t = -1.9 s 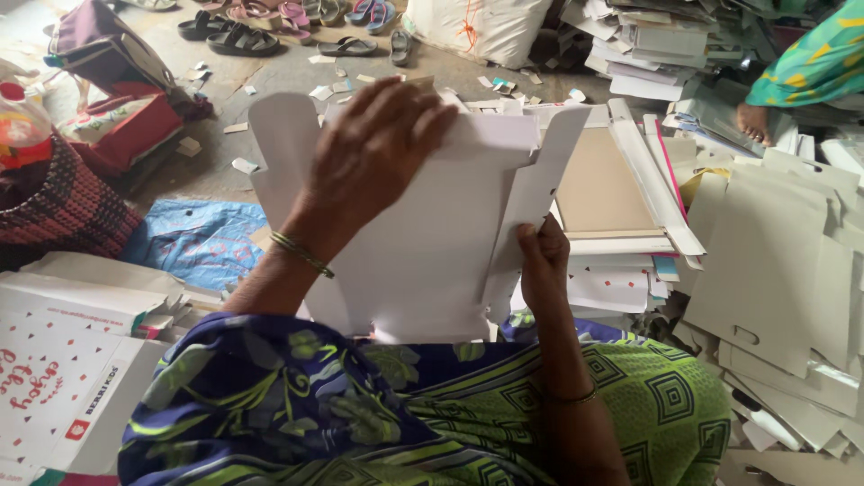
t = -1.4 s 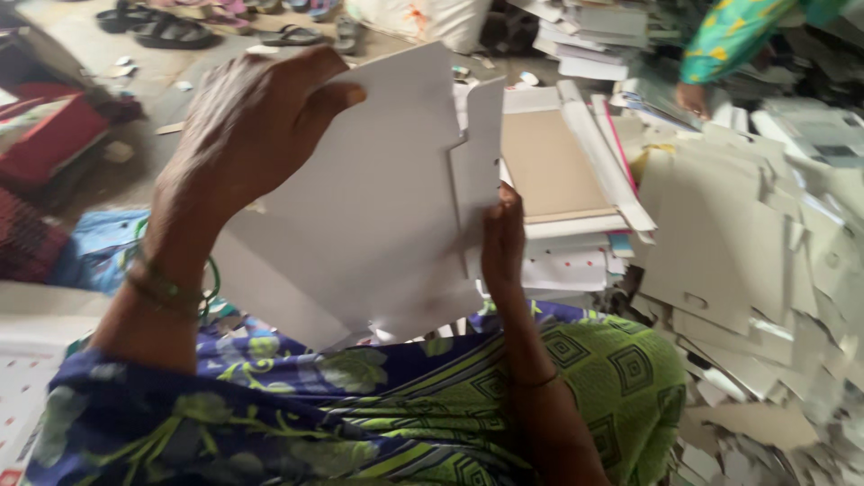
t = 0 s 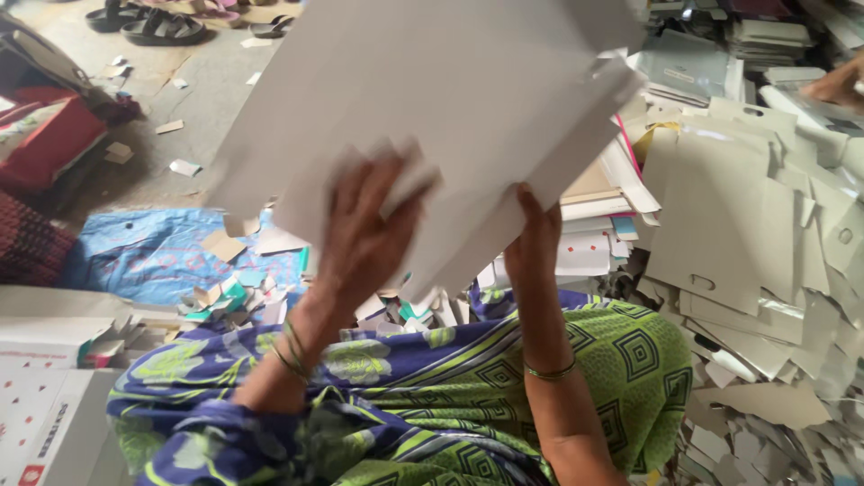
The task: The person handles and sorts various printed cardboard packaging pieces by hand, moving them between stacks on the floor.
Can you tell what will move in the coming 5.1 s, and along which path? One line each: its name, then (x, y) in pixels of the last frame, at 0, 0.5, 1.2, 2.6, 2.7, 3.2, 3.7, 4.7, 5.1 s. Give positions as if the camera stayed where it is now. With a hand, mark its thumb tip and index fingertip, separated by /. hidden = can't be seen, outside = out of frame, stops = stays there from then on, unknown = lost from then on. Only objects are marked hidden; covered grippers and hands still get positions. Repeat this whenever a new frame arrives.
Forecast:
white die-cut cardboard box blank: (432, 115) (428, 135) (299, 137) (395, 200) (390, 197) (393, 176) (375, 214) (343, 291) (359, 280)
left hand: (413, 213)/(426, 183) (440, 294)/(444, 275) (219, 258)/(210, 242) (268, 245)/(276, 232) (253, 233)/(262, 217) (259, 210)/(248, 194) (270, 179)/(242, 136) (281, 245)/(287, 210) (314, 226)/(253, 120)
right hand: (524, 190)/(526, 174) (514, 194)/(512, 187) (517, 205)/(525, 185) (532, 205)/(547, 189) (526, 208)/(535, 199) (528, 201)/(536, 206) (522, 205)/(526, 200) (438, 225)/(434, 212) (407, 208)/(400, 193)

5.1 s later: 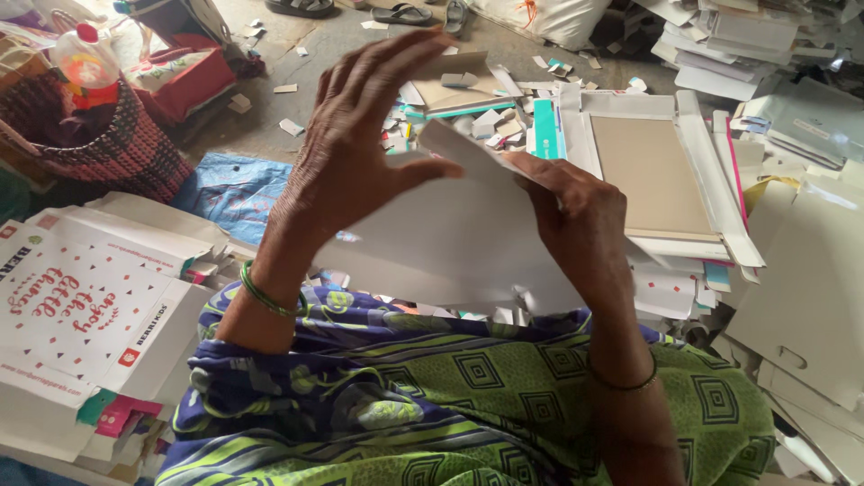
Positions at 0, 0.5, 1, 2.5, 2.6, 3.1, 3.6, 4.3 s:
white die-cut cardboard box blank: (459, 236) (450, 252) (468, 251) (417, 208) (434, 205) (421, 242) (437, 233) (458, 191)
left hand: (448, 171)/(434, 56) (440, 167)/(428, 166) (454, 181)/(455, 175) (470, 177)/(479, 129) (471, 149)/(475, 134) (506, 160)/(491, 164) (467, 152)/(465, 156) (465, 145)/(449, 57)
right hand: (523, 177)/(518, 161) (466, 190)/(462, 165) (462, 189)/(454, 178) (505, 144)/(513, 126) (478, 177)/(495, 132) (510, 156)/(506, 137) (726, 99)/(732, 92) (548, 145)/(555, 132)

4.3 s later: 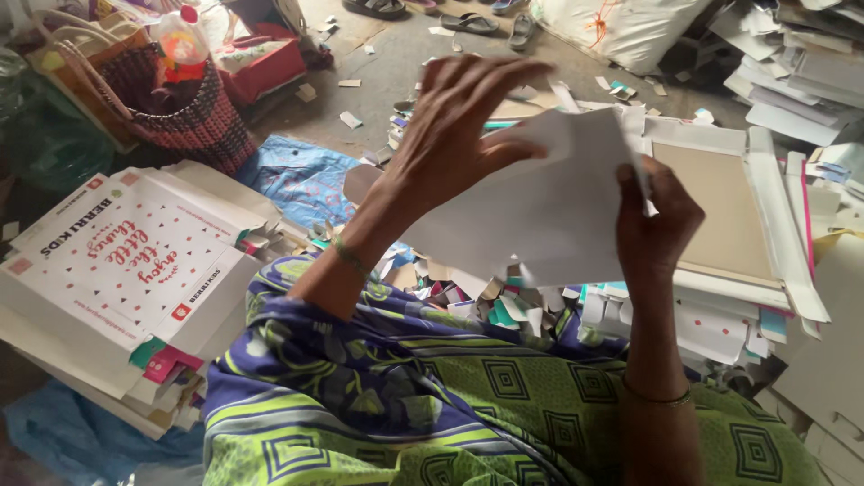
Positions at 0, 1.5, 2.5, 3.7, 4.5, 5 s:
white die-cut cardboard box blank: (520, 203) (456, 240) (444, 269) (465, 274) (476, 255) (470, 268)
left hand: (540, 158)/(540, 73) (460, 217)/(477, 191) (478, 272)/(473, 263) (488, 266)/(490, 258) (498, 271)/(516, 256) (503, 258)/(518, 237)
right hand: (619, 168)/(628, 156) (521, 250)/(551, 204) (514, 272)/(513, 240) (516, 282)/(526, 255) (543, 262)/(561, 248) (522, 273)/(525, 269)

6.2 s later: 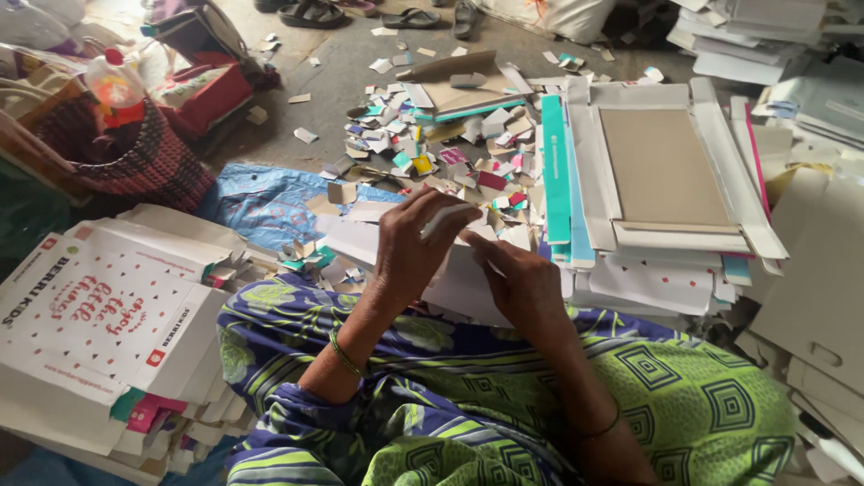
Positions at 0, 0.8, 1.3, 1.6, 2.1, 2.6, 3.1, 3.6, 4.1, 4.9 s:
white die-cut cardboard box blank: (445, 267) (443, 254) (422, 214) (420, 210) (382, 183) (403, 206) (381, 136) (433, 239) (457, 228) (452, 221)
left hand: (461, 216)/(471, 206) (445, 262)/(459, 239) (490, 230)/(497, 219) (486, 232)/(495, 217) (450, 224)/(464, 207) (472, 226)/(478, 218) (346, 110)/(349, 100) (421, 184)/(420, 170) (382, 174)/(382, 154) (299, 165)/(296, 143)
right hand: (481, 262)/(464, 229) (491, 258)/(501, 236) (521, 261)/(507, 243) (507, 263)/(496, 250) (516, 239)/(496, 242) (489, 249)/(481, 253) (491, 274)/(484, 267) (513, 234)/(531, 191) (550, 227)/(552, 223) (581, 216)/(583, 209)

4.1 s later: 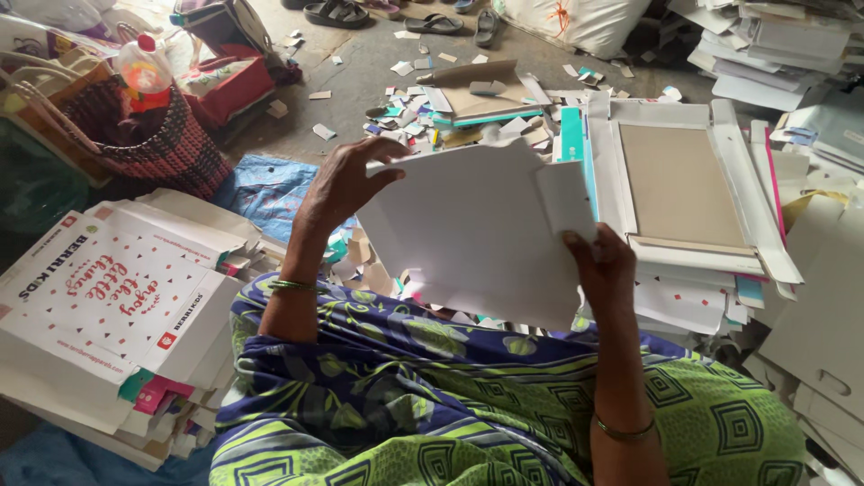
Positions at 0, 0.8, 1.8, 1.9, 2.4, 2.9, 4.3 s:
white die-cut cardboard box blank: (475, 232) (470, 225) (447, 275) (432, 286) (456, 276) (456, 269) (455, 240)
left hand: (404, 175)/(406, 154) (323, 161)/(322, 139) (456, 248)/(445, 242) (459, 259)/(464, 257) (465, 249)/(458, 243) (453, 213)/(443, 208) (460, 198)/(452, 189)
right hand: (569, 237)/(571, 233) (600, 228)/(602, 221) (486, 260)/(480, 246) (483, 272)/(481, 258) (466, 248)/(465, 239) (476, 236)/(468, 229) (778, 157)/(782, 163)

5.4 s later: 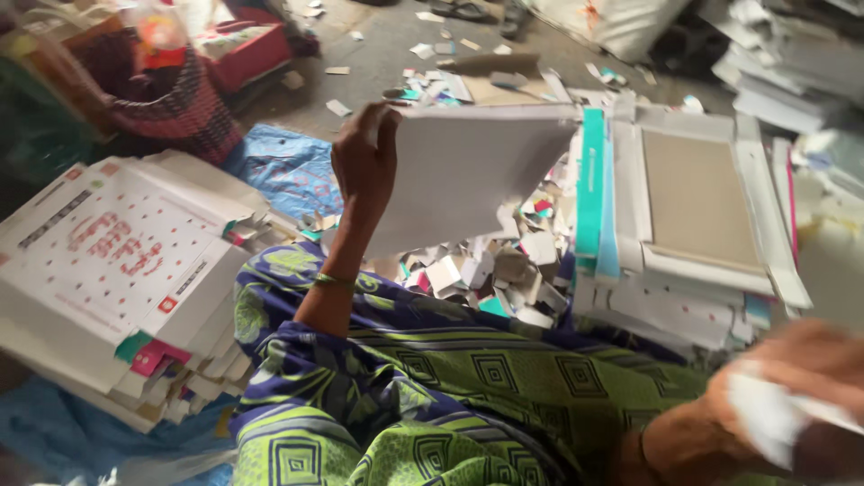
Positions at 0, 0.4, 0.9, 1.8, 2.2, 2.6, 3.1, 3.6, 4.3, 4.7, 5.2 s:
white die-cut cardboard box blank: (459, 173) (461, 187) (511, 198) (497, 172) (488, 220) (491, 249) (478, 246) (475, 264) (442, 237) (478, 246) (479, 255)
left hand: (394, 118)/(397, 109) (380, 124)/(389, 111) (392, 162)/(361, 108) (430, 145)/(426, 102) (437, 197)/(467, 168) (473, 232)/(487, 219) (513, 231)/(502, 225) (501, 267)/(503, 249) (501, 253)/(510, 252) (503, 235)/(513, 229) (504, 262)/(519, 217)
right hand: (589, 301)/(592, 264) (519, 206)/(553, 136) (608, 163)/(615, 163) (568, 209)/(676, 167) (570, 217)/(567, 189) (552, 233)/(547, 226) (527, 238)/(515, 217) (510, 257)/(509, 251) (540, 260)/(525, 252) (534, 242)/(536, 229) (519, 249)/(519, 243)

